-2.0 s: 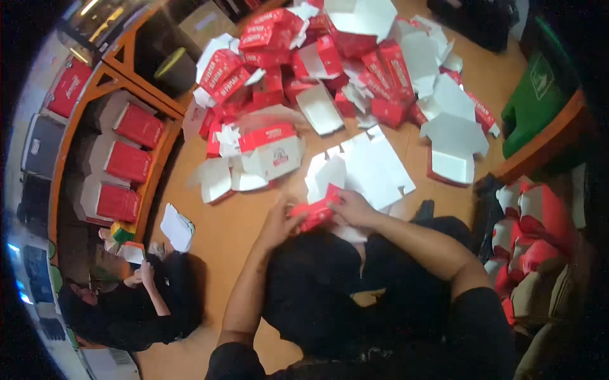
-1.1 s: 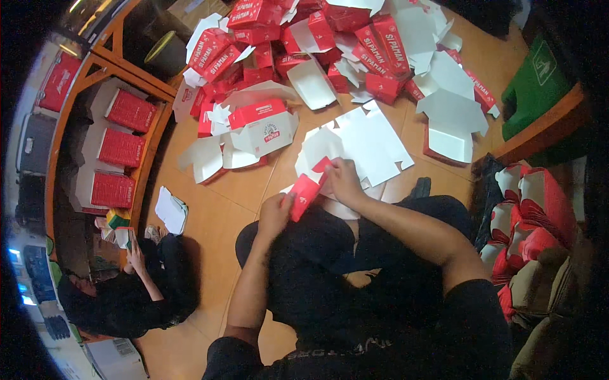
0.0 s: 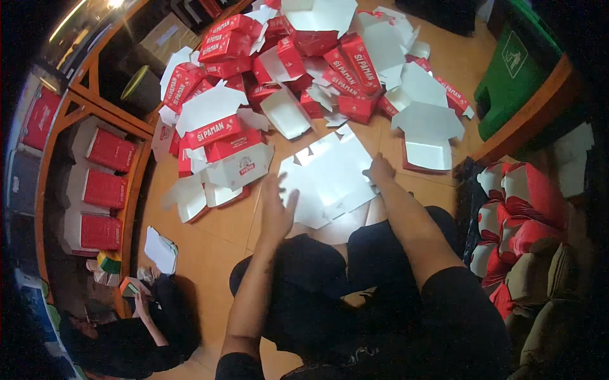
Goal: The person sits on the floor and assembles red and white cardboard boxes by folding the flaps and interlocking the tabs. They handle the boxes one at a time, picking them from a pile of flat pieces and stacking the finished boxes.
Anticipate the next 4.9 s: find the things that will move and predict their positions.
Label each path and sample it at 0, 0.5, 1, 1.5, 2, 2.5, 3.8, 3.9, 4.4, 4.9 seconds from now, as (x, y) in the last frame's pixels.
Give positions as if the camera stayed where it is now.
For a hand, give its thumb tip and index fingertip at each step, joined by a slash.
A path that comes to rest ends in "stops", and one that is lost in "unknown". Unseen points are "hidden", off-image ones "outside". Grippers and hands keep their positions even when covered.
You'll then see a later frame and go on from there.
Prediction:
red and white cardboard box: (325, 179) (320, 167) (303, 200) (304, 195) (307, 184) (303, 184) (309, 186) (311, 186) (316, 181) (312, 176)
left hand: (294, 192)/(279, 175) (313, 200)/(313, 198) (308, 198)/(310, 203) (284, 187)/(284, 183) (292, 186)/(283, 175) (293, 186)/(293, 187) (278, 182)/(283, 186) (286, 186)/(288, 190) (308, 200)/(304, 194) (300, 194)/(300, 202)
right hand: (365, 172)/(379, 155) (346, 165)/(345, 136) (326, 176)/(327, 172) (326, 186)/(330, 181) (326, 175)/(328, 168) (324, 181)/(326, 168) (324, 180)/(326, 185) (323, 182)/(327, 188) (318, 195)/(324, 197) (325, 169)/(328, 160)

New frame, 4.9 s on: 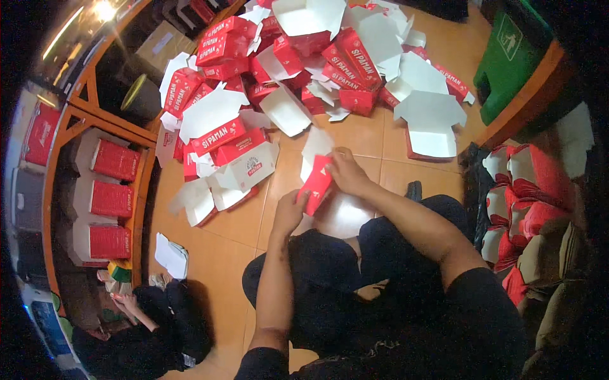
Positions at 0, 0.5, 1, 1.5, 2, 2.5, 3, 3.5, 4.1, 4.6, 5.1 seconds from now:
red and white cardboard box: (317, 173) (310, 192) (313, 156) (319, 179) (335, 171) (347, 163) (356, 187) (357, 180) (360, 178) hidden hidden
red and white cardboard box: (430, 126) (430, 126) (430, 126) (430, 126) (430, 127) (410, 133) (343, 154) (358, 149) (355, 155) (364, 153) (349, 152)
left hand: (307, 191)/(307, 200) (307, 191)/(305, 203) (275, 182)/(264, 178) (282, 179)/(280, 175) (322, 185)/(300, 184) (329, 195)/(315, 188) (339, 198)/(337, 187) (338, 195)/(335, 191) (351, 197)/(349, 193) (337, 187)/(337, 183) (321, 173)/(316, 170)
right hand: (329, 165)/(331, 156) (316, 185)/(314, 177) (339, 147)/(340, 149) (338, 143)/(330, 158) (440, 135)/(454, 126) (405, 139)/(402, 129) (363, 154)/(363, 144) (380, 146)/(381, 134) (354, 156)/(360, 145) (338, 182)/(345, 179) (371, 152)/(377, 151)

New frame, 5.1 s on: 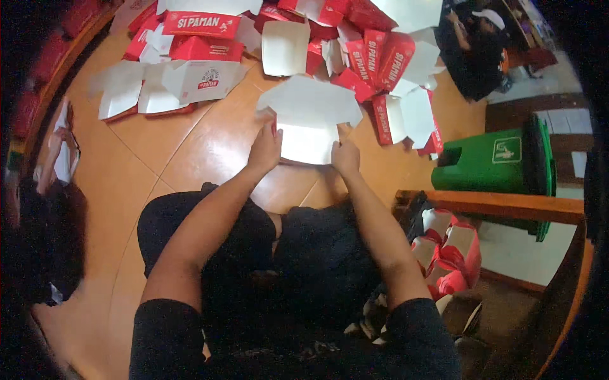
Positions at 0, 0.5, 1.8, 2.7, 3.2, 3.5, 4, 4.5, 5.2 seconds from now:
red and white cardboard box: hidden hidden (296, 109) (296, 109) (296, 109) (302, 123) (283, 137) hidden hidden
red and white cardboard box: (307, 125) (301, 125) (302, 109) (302, 109) (302, 109) (303, 120) (281, 122) hidden hidden
red and white cardboard box: (409, 11) (409, 11) outside (251, 143) (360, 161) (343, 147) (321, 116) (317, 130) (324, 138)
left hand: (278, 130)/(273, 123) (274, 131)/(271, 117) (187, 93)/(166, 77) (196, 147)/(204, 138) (319, 167)/(318, 136) (265, 157)/(276, 148) (277, 165)/(282, 158) (277, 167)/(282, 161) (282, 172)/(286, 165)
right hand: (334, 142)/(338, 143) (333, 142)/(336, 144) outside (319, 164)/(302, 143) (382, 155)/(387, 145) (352, 139)/(356, 131) (336, 136)/(342, 123) (342, 136)/(348, 124) (292, 145)/(299, 143)

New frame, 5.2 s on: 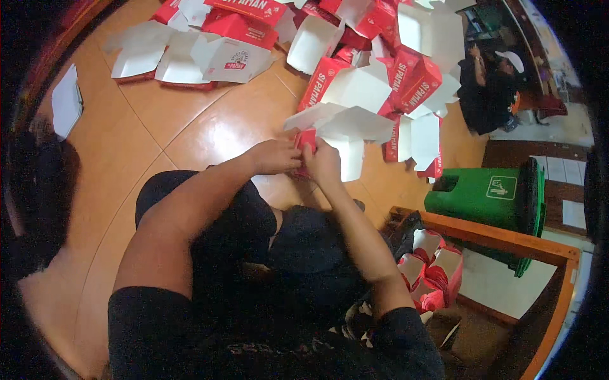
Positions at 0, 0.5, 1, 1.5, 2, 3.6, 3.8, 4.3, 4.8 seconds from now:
red and white cardboard box: (335, 142) (332, 139) (330, 135) (317, 132) (318, 133) hidden hidden (296, 138) hidden
red and white cardboard box: (428, 30) (428, 30) (428, 30) (428, 30) (428, 30) (332, 137) (323, 132) (346, 122) (327, 133)
left hand: (289, 169)/(294, 162) (289, 163)/(296, 145) (294, 144)/(293, 139) (287, 129)/(284, 121) (287, 129)/(280, 116) (304, 109)/(296, 121) (307, 95)/(301, 98) (283, 171)/(291, 159) (279, 168)/(284, 165)
right hand: (304, 144)/(311, 143) (300, 144)/(304, 149) (363, 138)/(360, 138) (342, 150)/(338, 152) (416, 96)/(426, 104) (377, 150)/(376, 135) (359, 148)/(365, 135) (350, 140)/(354, 135) (346, 147)/(356, 139)

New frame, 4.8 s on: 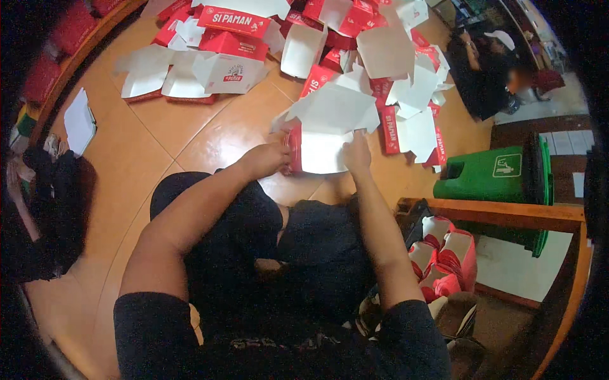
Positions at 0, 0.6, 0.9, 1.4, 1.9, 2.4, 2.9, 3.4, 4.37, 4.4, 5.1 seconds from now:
red and white cardboard box: (326, 131) (332, 142) (329, 140) (325, 135) (308, 136) (309, 134) (308, 155) hidden hidden hidden hidden
red and white cardboard box: (386, 51) (386, 51) (386, 51) (386, 51) (386, 51) (387, 51) (358, 89) (327, 145) (330, 126) (332, 126) (336, 131)
left hand: (283, 168)/(288, 165) (290, 174)/(295, 174) (287, 161)/(291, 156) (289, 138)/(286, 136) (279, 127)/(274, 129) (280, 129)/(273, 130) (290, 102)/(273, 75) (304, 120)/(302, 121) (281, 163)/(288, 158) (281, 164)/(287, 159) (287, 167)/(292, 165)
right hand: (346, 144)/(356, 135) (311, 143)/(320, 144) (299, 150)/(306, 152) (353, 140)/(354, 141) (339, 147)/(338, 153) (409, 75)/(418, 77) (419, 126)/(418, 121) (372, 144)/(355, 141) (352, 144)/(359, 138) (353, 145)/(360, 137) (306, 147)/(314, 150)

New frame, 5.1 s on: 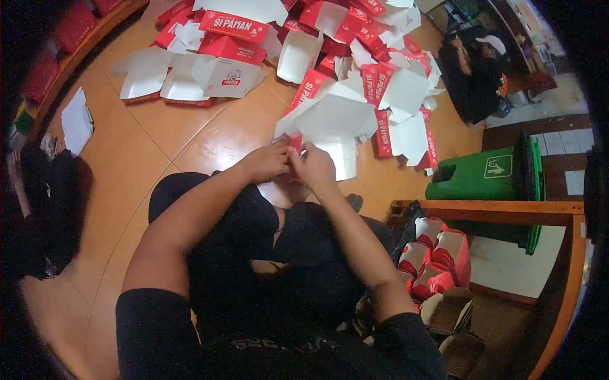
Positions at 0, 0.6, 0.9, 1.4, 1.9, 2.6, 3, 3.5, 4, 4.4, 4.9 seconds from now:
red and white cardboard box: (330, 135) (326, 137) (312, 139) (313, 143) (312, 141) (303, 177) hidden hidden hidden hidden hidden
red and white cardboard box: (401, 136) (401, 136) (401, 136) (401, 136) (400, 135) (330, 133) (329, 141) (328, 140) (323, 140) (328, 149) (329, 151)
left hand: (283, 170)/(287, 168) (281, 156)/(286, 151) (284, 142)/(279, 141) (283, 140)/(277, 139) (285, 143)/(279, 139) (277, 170)/(287, 162) (286, 176)/(288, 170) (288, 175)/(287, 169) (287, 173)/(287, 169) (289, 180)/(291, 176) (286, 164)/(290, 158)
right hand: (301, 150)/(309, 154) (290, 151)/(297, 161) (335, 142)/(345, 138) (346, 156)/(347, 162) (403, 150)/(400, 154) (337, 179)/(338, 177) (343, 180)/(349, 179) (296, 177)/(304, 176) (299, 174)/(304, 176) (298, 154)/(304, 161) (298, 152)/(303, 160)

